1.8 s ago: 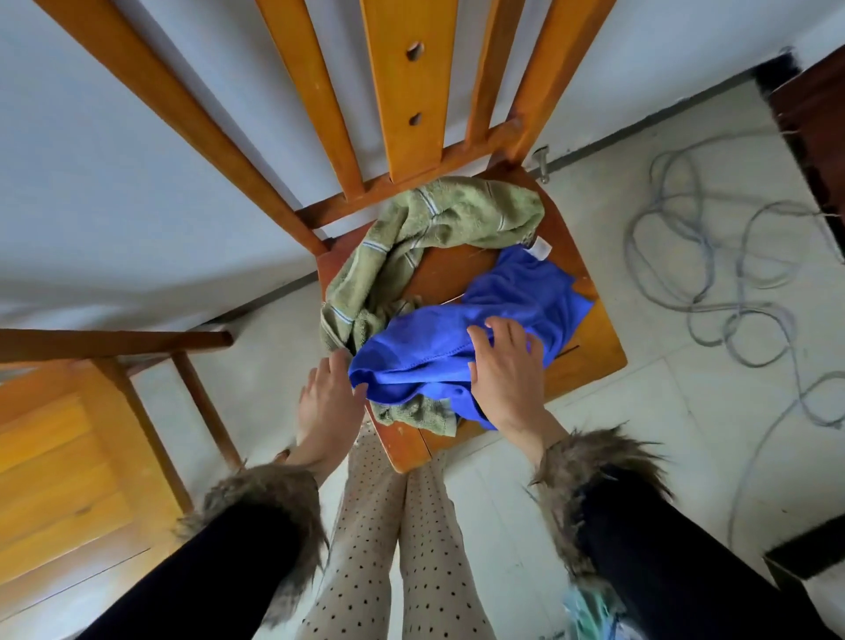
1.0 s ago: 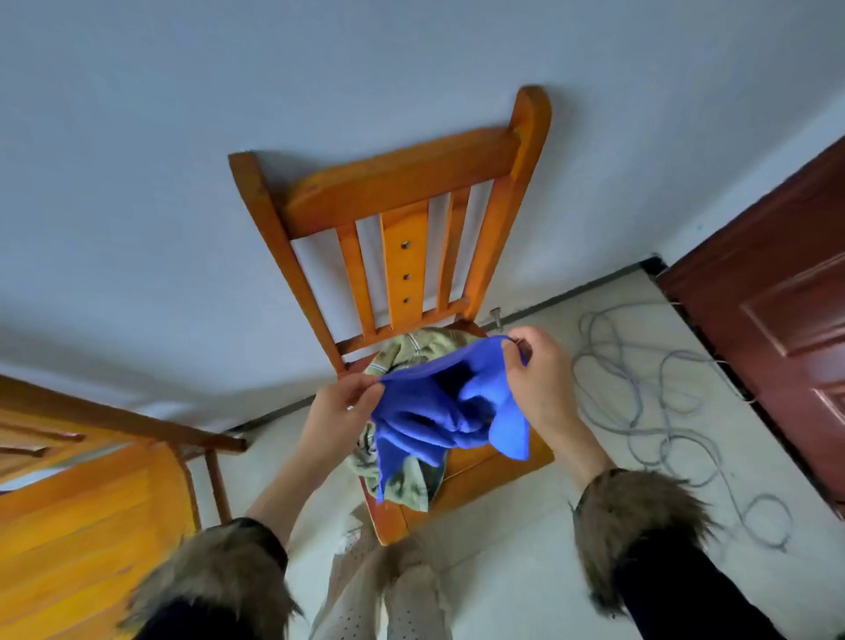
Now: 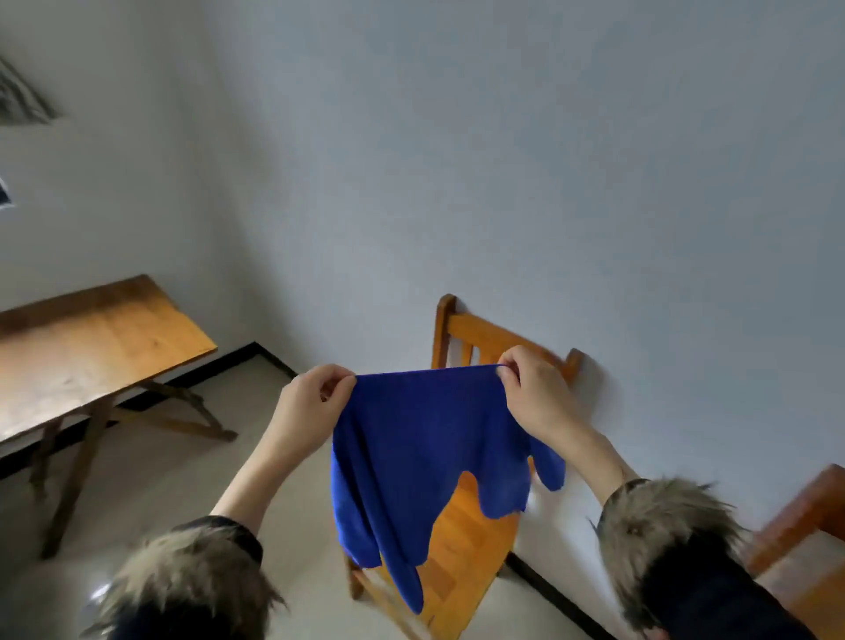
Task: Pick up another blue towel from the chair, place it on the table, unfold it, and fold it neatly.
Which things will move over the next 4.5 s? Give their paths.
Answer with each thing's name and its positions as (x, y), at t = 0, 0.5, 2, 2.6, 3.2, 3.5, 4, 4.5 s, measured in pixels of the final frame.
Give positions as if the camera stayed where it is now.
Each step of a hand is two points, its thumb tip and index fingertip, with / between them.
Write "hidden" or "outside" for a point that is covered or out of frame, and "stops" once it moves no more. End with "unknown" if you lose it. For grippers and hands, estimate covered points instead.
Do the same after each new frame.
blue towel with white tag: (429, 446) (65, 438) (10, 332) (55, 349) (66, 369) (43, 378) (35, 376) (1, 382)
left hand: (352, 375)/(361, 383) outside outside outside outside outside outside outside
right hand: (501, 359)/(498, 367) (147, 331)/(164, 342) (52, 277)/(58, 282) (67, 302)/(70, 305) (47, 371)/(47, 360) (50, 375)/(48, 359) (1, 384)/(7, 366) (4, 386)/(9, 372)

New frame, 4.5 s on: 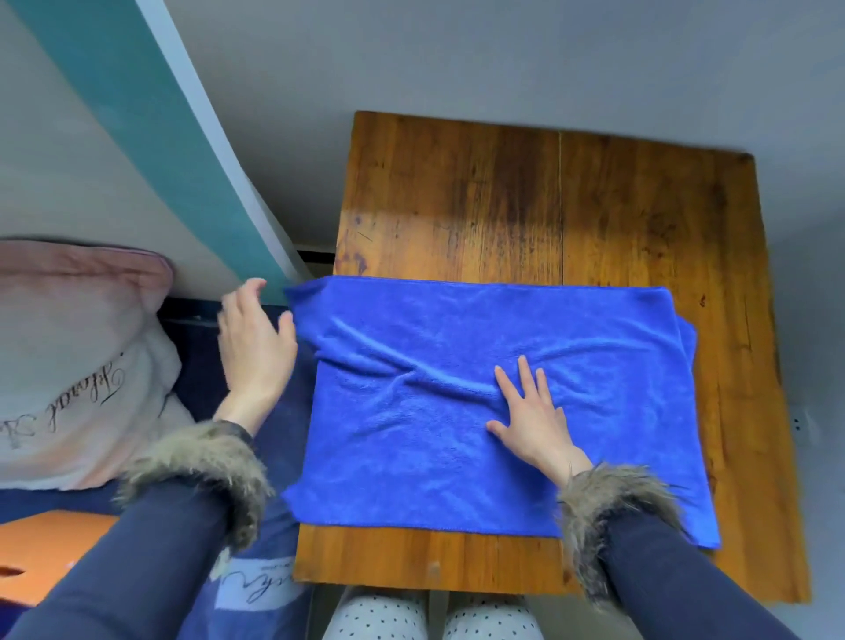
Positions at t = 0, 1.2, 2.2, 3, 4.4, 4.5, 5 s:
blue towel with white tag: (488, 406) (545, 411) (580, 404) (572, 399) (632, 414) (631, 419) (579, 413)
left hand: (285, 315)/(261, 287) (521, 426)/(520, 356) (659, 429)/(656, 352) (660, 426)/(657, 352) (704, 495)/(724, 445) (699, 466)/(704, 448) (716, 489)/(690, 467)
right hand: (488, 420)/(498, 364) (592, 434)/(608, 371) (819, 348)/(812, 350) (775, 410)/(782, 425) outside (815, 490)/(803, 484) (818, 411)/(802, 432)

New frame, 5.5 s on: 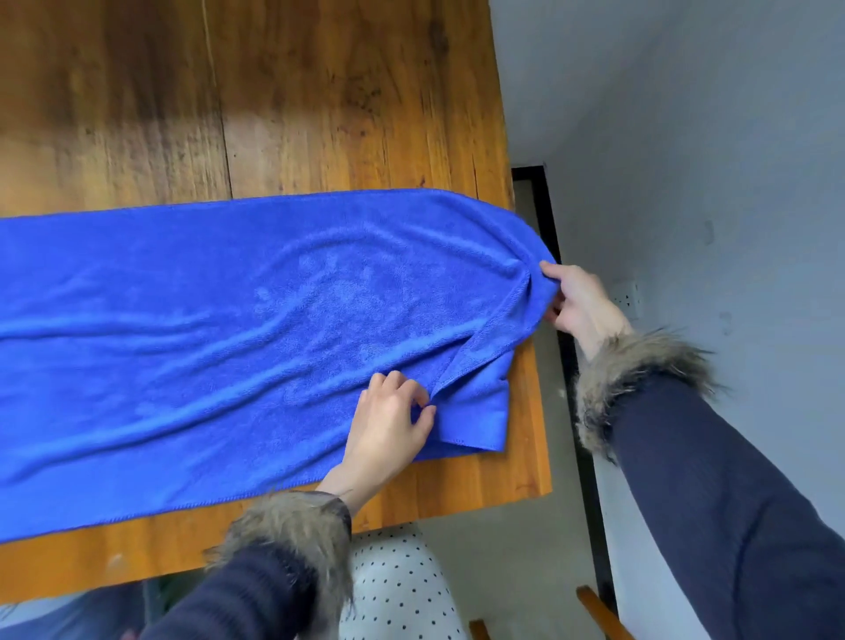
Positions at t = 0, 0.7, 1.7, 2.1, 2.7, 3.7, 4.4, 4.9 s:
blue towel with white tag: (251, 350) (121, 390) (71, 392) (104, 373) (206, 401) (221, 393) (176, 395) outside
left hand: (427, 403)/(422, 404) (178, 428)/(170, 442) outside outside (65, 330)/(57, 280) (29, 272)/(37, 271) outside unknown
right hand: (534, 268)/(538, 271) (338, 175)/(368, 160) (68, 325)/(85, 277) (126, 307)/(137, 261) (282, 363)/(322, 379) (313, 205)/(315, 207) (324, 193)/(319, 194) outside

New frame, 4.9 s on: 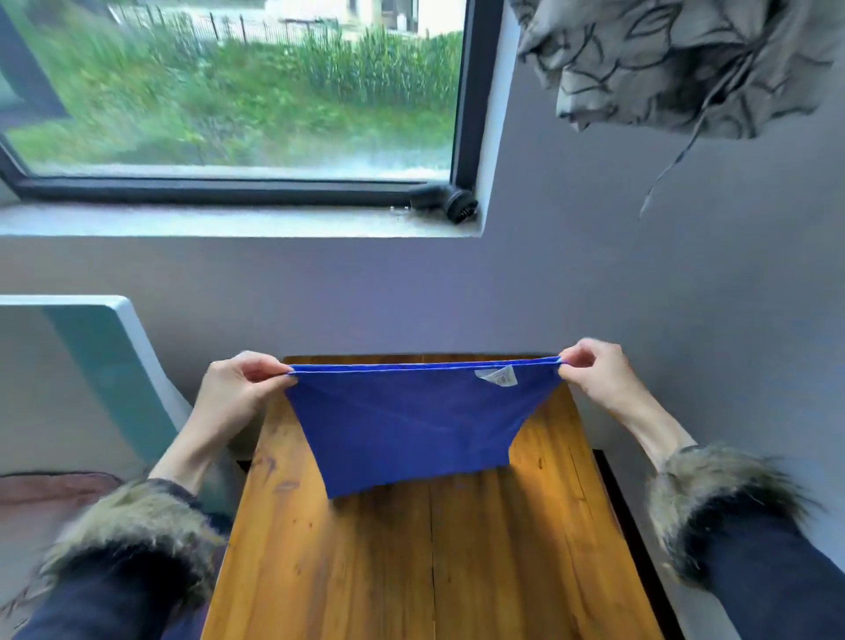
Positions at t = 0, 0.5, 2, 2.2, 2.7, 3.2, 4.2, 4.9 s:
blue towel with white tag: (420, 422) (422, 397) (415, 422) (414, 380) (422, 436) (430, 541) (426, 506) (427, 516)
left hand: (294, 379)/(292, 373) (269, 328)/(263, 320) (277, 356)/(285, 351) (279, 333)/(285, 324) (303, 475)/(310, 470) (314, 555)/(322, 556) (350, 466)/(346, 447) (397, 510)/(395, 476)
right hand: (560, 373)/(558, 368) (577, 307)/(585, 302) (541, 330)/(537, 327) (543, 309)/(539, 303) (546, 434)/(542, 427) (543, 537)/(538, 537) (492, 459)/(497, 448) (462, 493)/(470, 462)

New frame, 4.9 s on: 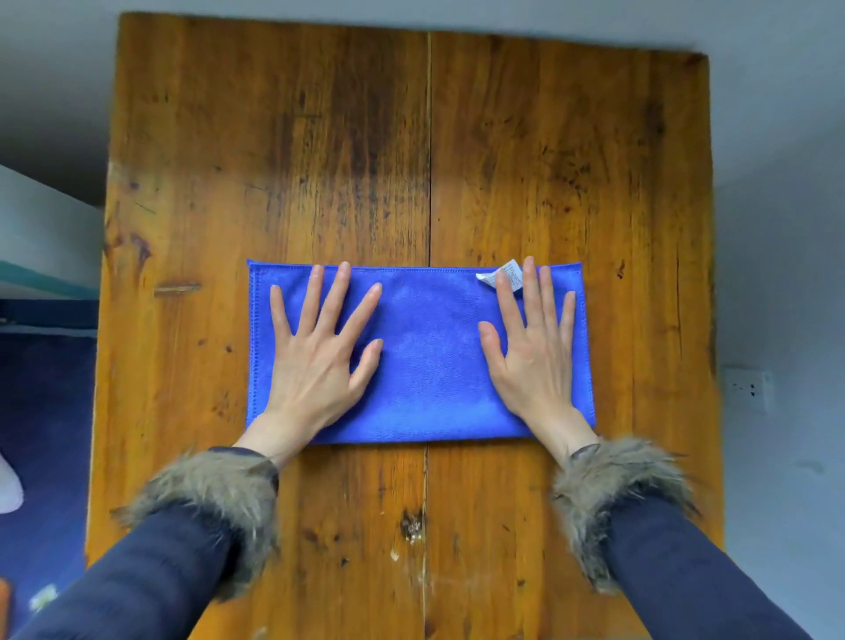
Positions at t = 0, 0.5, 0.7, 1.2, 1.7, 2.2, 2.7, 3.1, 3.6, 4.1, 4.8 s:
blue towel with white tag: (420, 354) (420, 354) (420, 354) (419, 357) (469, 373) (509, 344) stops
left hand: (373, 339)/(370, 285) (290, 337)/(277, 298) (263, 352)/(243, 349) (269, 348)/(251, 339) (371, 323)/(364, 302) (568, 329)/(556, 309) (567, 339)/(572, 324) (508, 367)/(505, 317) (505, 321)/(505, 277) (458, 328)/(456, 282) (459, 343)/(444, 312)
right hand: (485, 319)/(504, 268) (500, 338)/(528, 289) (408, 391)/(414, 342) (409, 392)/(414, 345) (501, 397)/(484, 368) (601, 409)/(577, 393) (587, 388)/(583, 378) (582, 391)/(584, 392) (540, 319)/(551, 273) (590, 339)/(594, 304) (569, 325)/(568, 342)

